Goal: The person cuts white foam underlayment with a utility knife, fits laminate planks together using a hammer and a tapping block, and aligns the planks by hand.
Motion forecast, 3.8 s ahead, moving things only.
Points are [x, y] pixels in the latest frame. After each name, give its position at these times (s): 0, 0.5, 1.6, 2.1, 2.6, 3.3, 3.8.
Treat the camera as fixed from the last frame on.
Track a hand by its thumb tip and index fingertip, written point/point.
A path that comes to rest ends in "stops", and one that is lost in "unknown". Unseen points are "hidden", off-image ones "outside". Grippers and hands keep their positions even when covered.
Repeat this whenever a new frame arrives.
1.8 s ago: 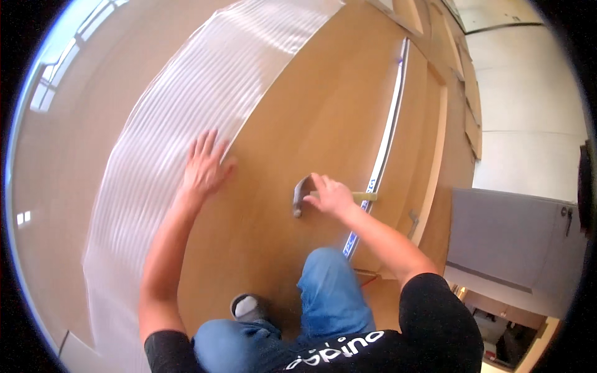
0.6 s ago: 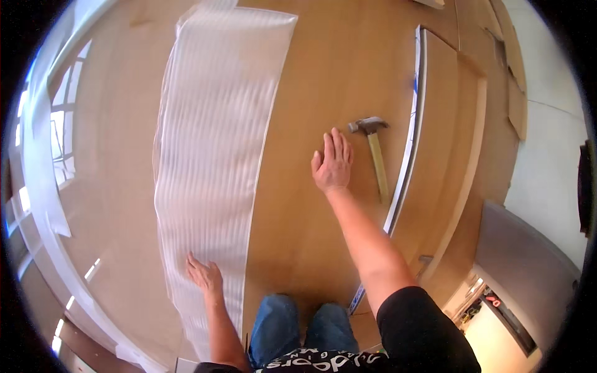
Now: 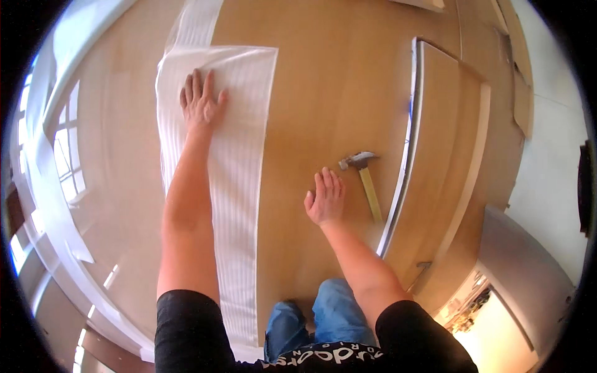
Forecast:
wood-look laminate plank: [432, 165] [432, 165] [432, 165] [432, 165] [432, 165] [401, 153] [274, 251]
left hand: [222, 90]/[208, 70] [196, 142]/[180, 125] [221, 328]/[212, 321] [314, 342]/[314, 339] [277, 344]/[272, 339] outside [241, 354]/[221, 339]
right hand: [310, 192]/[318, 173] [303, 197]/[310, 176] [428, 220]/[440, 217] [434, 202]/[439, 204] [429, 212]/[424, 205] [446, 304]/[443, 295] [321, 326]/[337, 315]

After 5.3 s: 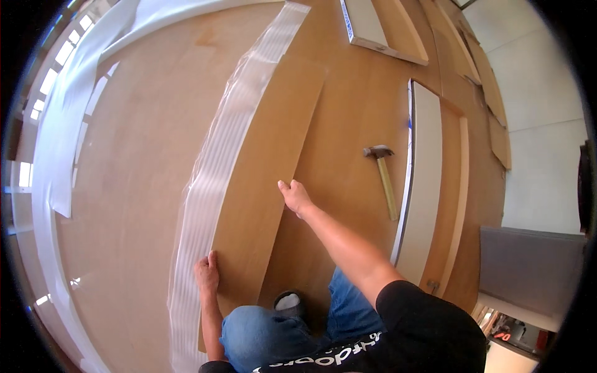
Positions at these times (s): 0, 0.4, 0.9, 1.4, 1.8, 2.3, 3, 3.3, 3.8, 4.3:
wood-look laminate plank: [255, 191] [254, 193] [256, 193] [259, 187] [254, 194] [244, 223] [238, 253] [240, 254] [244, 230] [262, 172]
left hand: [212, 251]/[212, 266] [210, 254]/[209, 269] [209, 255]/[209, 272] [216, 250]/[216, 266] [214, 249]/[214, 266] [223, 257]/[203, 254] [224, 282]/[204, 271] [229, 276]/[205, 262] [227, 265]/[203, 255] [237, 226]/[213, 212]
right hand: [279, 181]/[286, 192] [279, 182]/[285, 194] [282, 179]/[288, 192] [284, 184]/[297, 200] [278, 186]/[295, 198] [274, 179]/[288, 194] [274, 186]/[284, 194] [273, 218]/[287, 208] [381, 183]/[393, 177] [379, 176]/[388, 170]

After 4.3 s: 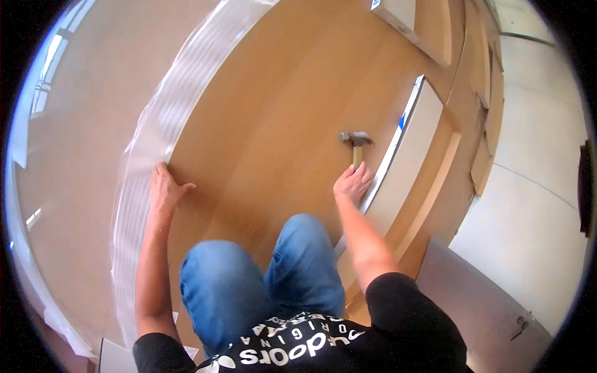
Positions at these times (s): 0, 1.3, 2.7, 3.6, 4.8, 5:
claw hammer with wooden handle: [357, 157] [217, 20] [241, 28] hidden [343, 137] hidden
wood-look laminate plank: [229, 126] [241, 135] [240, 131] [238, 133] [219, 149] [207, 172]
left hand: [189, 186]/[166, 167] [195, 189]/[170, 167] [189, 191]/[166, 167] [190, 193]/[166, 169] [179, 198]/[159, 184] [157, 242]/[143, 237]
right hand: [352, 165]/[363, 162] [242, 6]/[247, 3] outside outside [340, 141]/[347, 126] [237, 129]/[225, 118]

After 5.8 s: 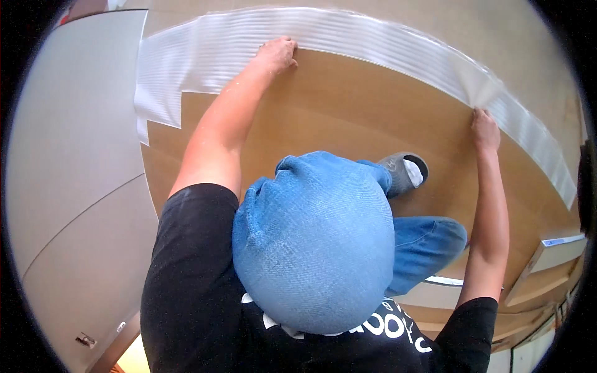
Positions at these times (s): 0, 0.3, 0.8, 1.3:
wood-look laminate plank: [382, 98] [394, 106] [420, 133] [420, 133]
left hand: [294, 64]/[293, 49] [298, 76]/[290, 53] [405, 81]/[415, 58] [411, 57]/[423, 39]
right hand: [478, 117]/[476, 108] [464, 120]/[467, 105] [460, 131]/[475, 117] [497, 117]/[513, 114]

